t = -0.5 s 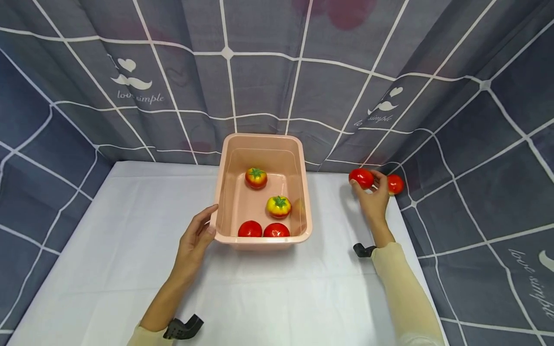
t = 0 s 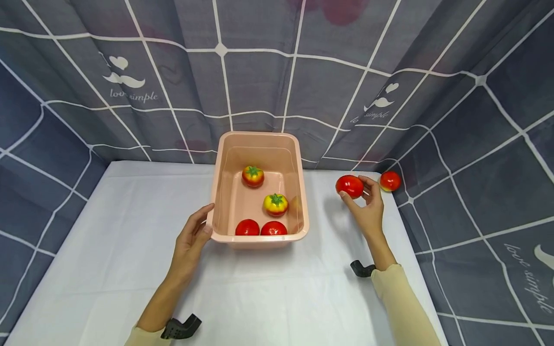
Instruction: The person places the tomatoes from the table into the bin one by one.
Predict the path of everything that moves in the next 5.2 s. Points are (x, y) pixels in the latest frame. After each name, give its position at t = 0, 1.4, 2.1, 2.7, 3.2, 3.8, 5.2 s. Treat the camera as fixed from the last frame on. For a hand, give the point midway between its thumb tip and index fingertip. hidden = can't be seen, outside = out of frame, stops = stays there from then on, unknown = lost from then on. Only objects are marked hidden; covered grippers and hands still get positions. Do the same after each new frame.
red tomato with yellow top: (350, 186) (337, 190) (308, 179) (281, 175) (267, 180) (252, 199) (252, 199)
right hand: (352, 185) (338, 190) (307, 180) (278, 175) (273, 172) (285, 172) (372, 172)

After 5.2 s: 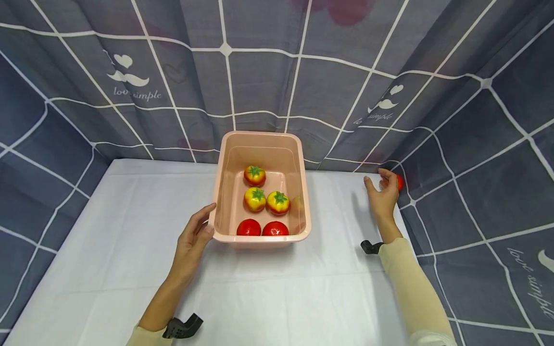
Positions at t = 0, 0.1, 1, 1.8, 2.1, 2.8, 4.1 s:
red tomato with yellow top: (395, 183) (395, 183) (392, 180) (389, 179) (380, 180) (359, 192) (326, 183)
right hand: (374, 173) (382, 174) (393, 179) (392, 178) (381, 178) (362, 193) (327, 184)

